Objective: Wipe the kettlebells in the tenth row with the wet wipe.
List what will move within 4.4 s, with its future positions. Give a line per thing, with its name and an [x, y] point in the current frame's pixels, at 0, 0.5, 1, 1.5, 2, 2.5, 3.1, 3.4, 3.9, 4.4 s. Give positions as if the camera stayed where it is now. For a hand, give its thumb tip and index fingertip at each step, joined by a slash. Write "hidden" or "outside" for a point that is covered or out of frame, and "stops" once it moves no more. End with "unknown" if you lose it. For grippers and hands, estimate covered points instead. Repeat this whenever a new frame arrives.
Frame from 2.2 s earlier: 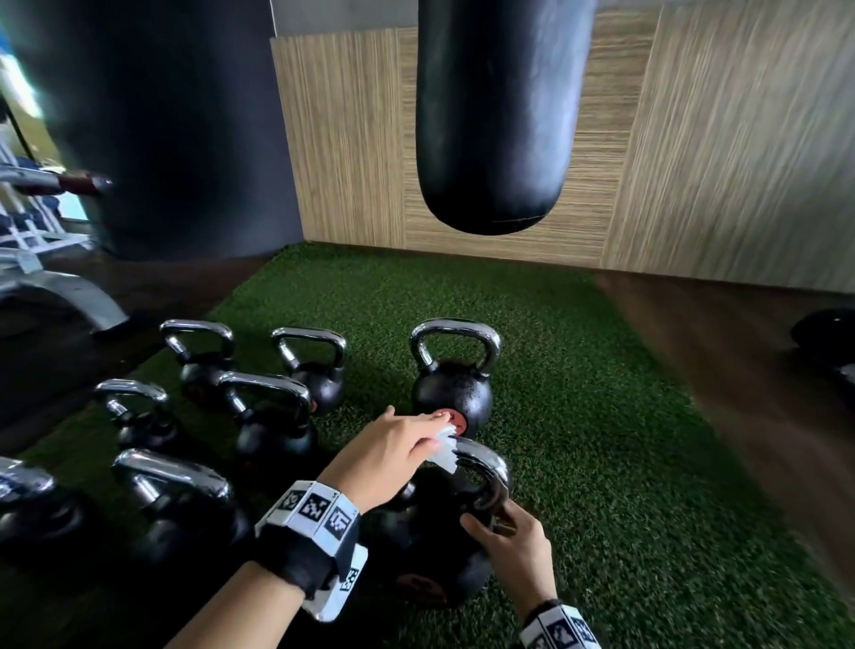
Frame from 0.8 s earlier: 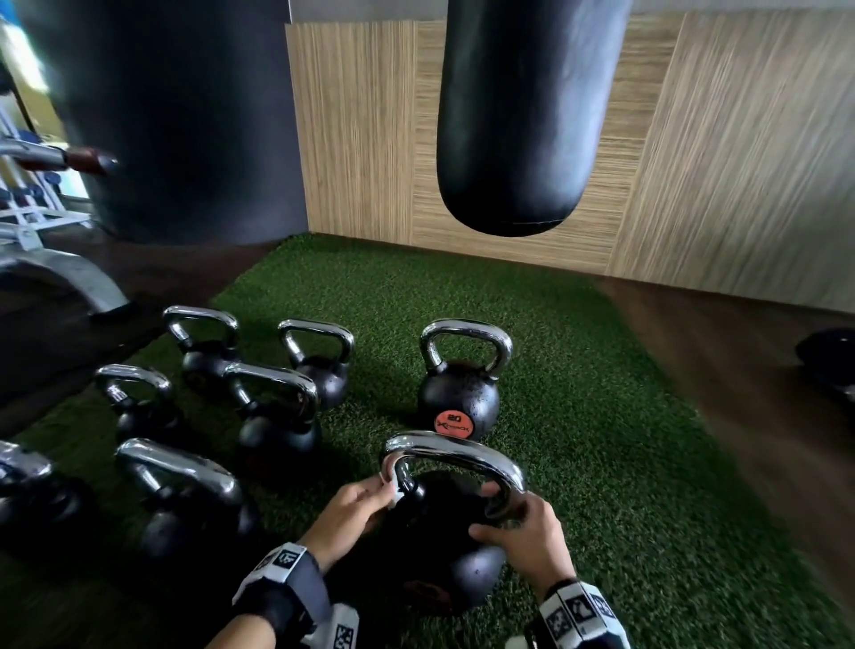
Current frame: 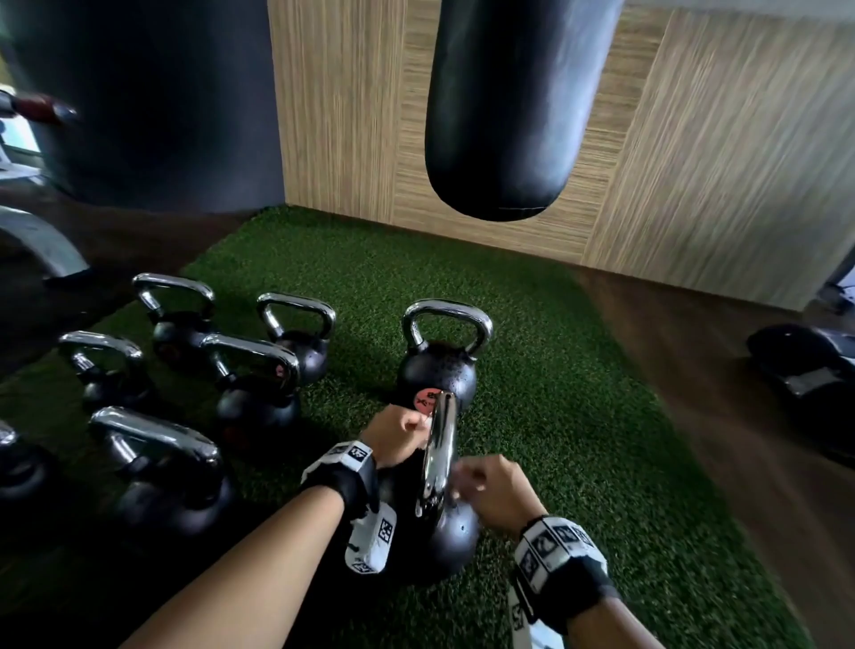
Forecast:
white wet wipe: [412, 425] [431, 403] [433, 397] [426, 422] [423, 456] [411, 505] [405, 429] [423, 414] [458, 419] [455, 435]
left hand: [423, 431]/[416, 445] [427, 420]/[429, 412] [426, 406]/[430, 395] [428, 418]/[427, 415] [424, 466]/[419, 458] [410, 519]/[411, 506] [395, 446]/[392, 421] [418, 419]/[404, 415] [418, 424]/[420, 410] [421, 455]/[425, 448]
right hand: [449, 486]/[440, 479] [429, 488]/[450, 448] [430, 487]/[451, 445] [428, 487]/[450, 446] [427, 485]/[451, 444] [427, 484]/[450, 447] [454, 425]/[438, 403] [421, 436]/[429, 392] [466, 421]/[468, 410] [458, 434]/[460, 424]

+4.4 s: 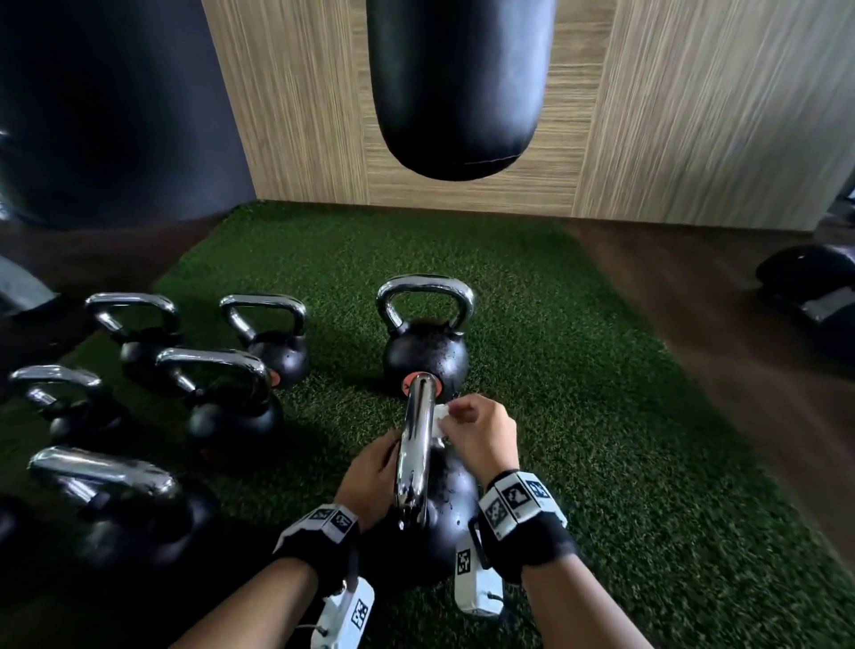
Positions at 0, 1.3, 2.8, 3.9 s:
white wet wipe: [440, 422] [440, 427] hidden [434, 456]
right hand: [443, 420]/[444, 409] [435, 429]/[436, 409] [427, 498]/[414, 504] [414, 467]/[405, 454]

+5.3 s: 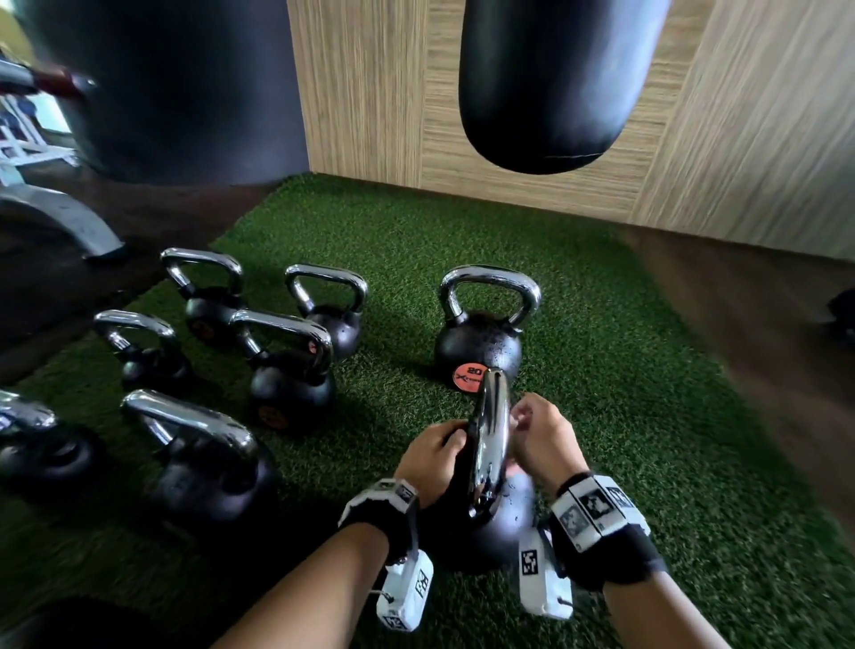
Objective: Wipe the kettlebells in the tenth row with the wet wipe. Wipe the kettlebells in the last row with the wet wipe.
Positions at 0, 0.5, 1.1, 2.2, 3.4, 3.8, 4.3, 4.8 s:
white wet wipe: [513, 422] [535, 434] [569, 452] [612, 363] [504, 258] [504, 270] [540, 307] [528, 335]
large black kettlebell with chrome handle: [481, 488] [482, 495] [477, 487] [508, 465] hidden hidden hidden hidden
left hand: [465, 435]/[471, 429] [489, 385]/[527, 381] [457, 391]/[456, 386] [446, 302]/[463, 283] [483, 316]/[476, 309] [478, 314]/[474, 307] [478, 311]/[473, 305] [466, 323]/[445, 337]
right hand: [506, 429]/[507, 420] [443, 468]/[491, 483] [523, 476]/[555, 475] [597, 377]/[600, 343] [503, 260]/[501, 242] [506, 266]/[501, 264] [545, 296]/[541, 287] [528, 336]/[531, 330]

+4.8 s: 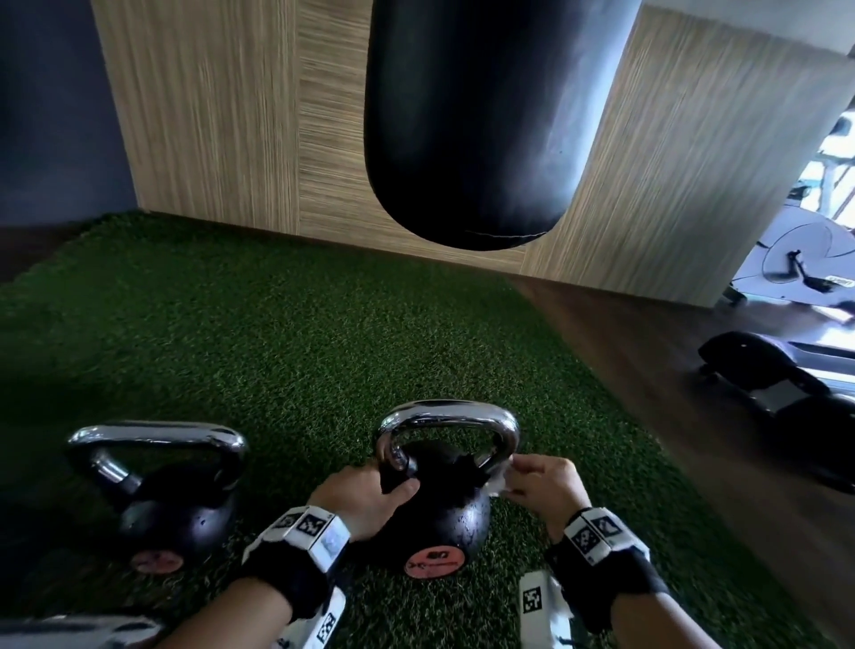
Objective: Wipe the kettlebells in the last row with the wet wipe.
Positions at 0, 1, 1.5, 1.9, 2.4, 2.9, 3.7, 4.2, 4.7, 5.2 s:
white wet wipe: [498, 479] [434, 396] [433, 399] [395, 409] [373, 444] [371, 457] [424, 428] [428, 418] [441, 397] [453, 460]
left hand: [416, 482]/[381, 500] [431, 389]/[433, 373] [434, 393]/[441, 388] [389, 405]/[386, 392] [366, 443]/[365, 427] [387, 465]/[388, 459] [425, 417]/[418, 428] [428, 417]/[422, 412] [433, 411]/[431, 394] [453, 459]/[449, 443]
right hand: [500, 482]/[500, 470] [505, 433]/[528, 407] [453, 470]/[465, 463] [458, 466]/[468, 461] [458, 466]/[469, 464] [456, 473]/[470, 454] [486, 522]/[468, 537] [438, 476]/[442, 481] [441, 474]/[442, 481] [446, 478]/[445, 481]

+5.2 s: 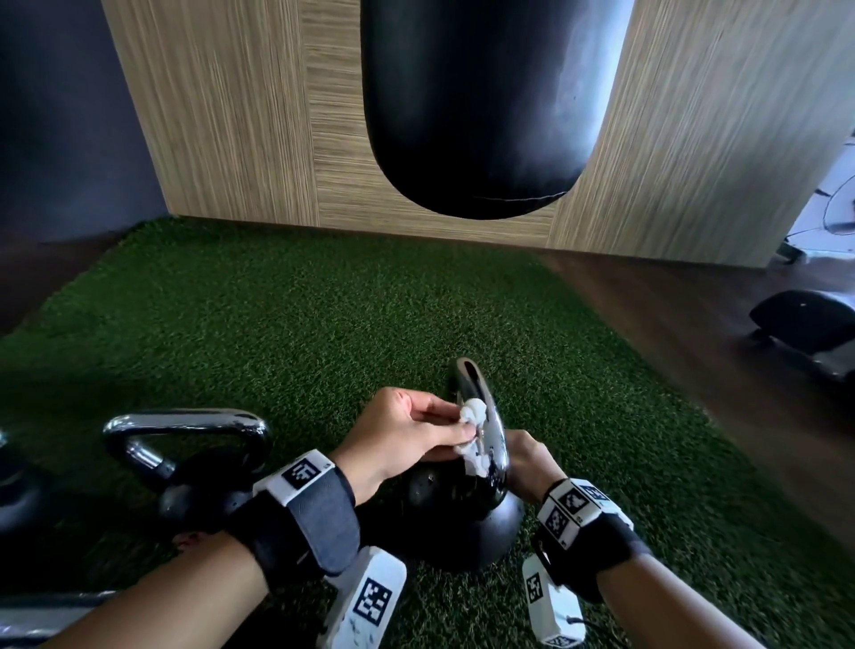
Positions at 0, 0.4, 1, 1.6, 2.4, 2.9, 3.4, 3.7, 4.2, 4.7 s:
white wet wipe: [473, 435] [480, 522] [466, 511] [436, 404] [493, 373] [511, 402] [494, 424] [488, 413] [496, 370] [481, 399]
left hand: [473, 434]/[469, 418] [475, 519]/[471, 501] [480, 490]/[470, 478] [433, 402]/[429, 393] [435, 463]/[436, 401] [492, 494]/[452, 414] [475, 528]/[482, 433] [478, 527]/[479, 441] [479, 523]/[462, 441] [481, 524]/[470, 432]
right hand: [471, 455]/[468, 458] [463, 453]/[469, 459] [467, 455]/[481, 463] [498, 382]/[491, 347] [498, 377]/[498, 353] [504, 401]/[515, 384] [482, 420]/[498, 416] [478, 419]/[485, 407] [489, 381]/[496, 362] [483, 415]/[483, 395]

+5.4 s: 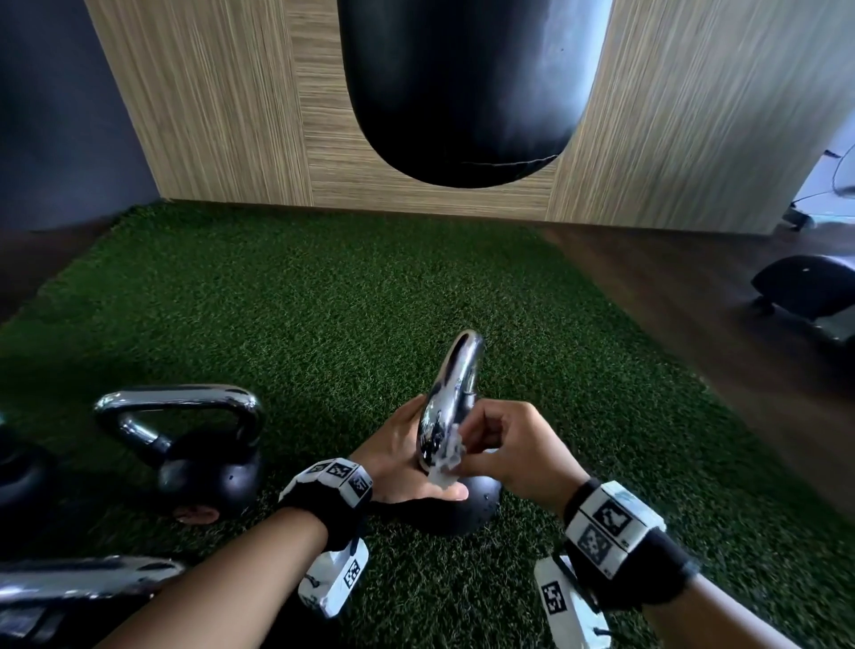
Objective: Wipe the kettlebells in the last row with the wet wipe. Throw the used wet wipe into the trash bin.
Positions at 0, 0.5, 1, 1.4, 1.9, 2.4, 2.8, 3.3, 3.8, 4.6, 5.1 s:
white wet wipe: [446, 458] [457, 457] [458, 434] [459, 420] [435, 377] [481, 354] [442, 370] [487, 373] [483, 355] [527, 386] [710, 350]
black kettlebell with chrome handle and orange label: [448, 448] [447, 448] [448, 448] [446, 448] [448, 448] [451, 447] [450, 447] [442, 450] [455, 452] [459, 435] [557, 340]
left hand: [463, 479]/[463, 416] [469, 490]/[472, 417] [467, 494]/[457, 419] [465, 493]/[462, 393] [467, 492]/[453, 408] [467, 496]/[444, 393] [467, 500]/[442, 395] [468, 489]/[463, 396] [449, 428]/[472, 383] [418, 377]/[446, 342] [540, 334]/[543, 306]
right hand: [444, 475]/[459, 444] [449, 456]/[435, 440] [451, 447]/[431, 437] [454, 424]/[435, 410] [446, 386]/[471, 372] [468, 362]/[485, 356] [473, 362]/[483, 367] [490, 368]/[490, 328] [494, 353]/[469, 350] [538, 383]/[523, 371] [745, 332]/[707, 335]

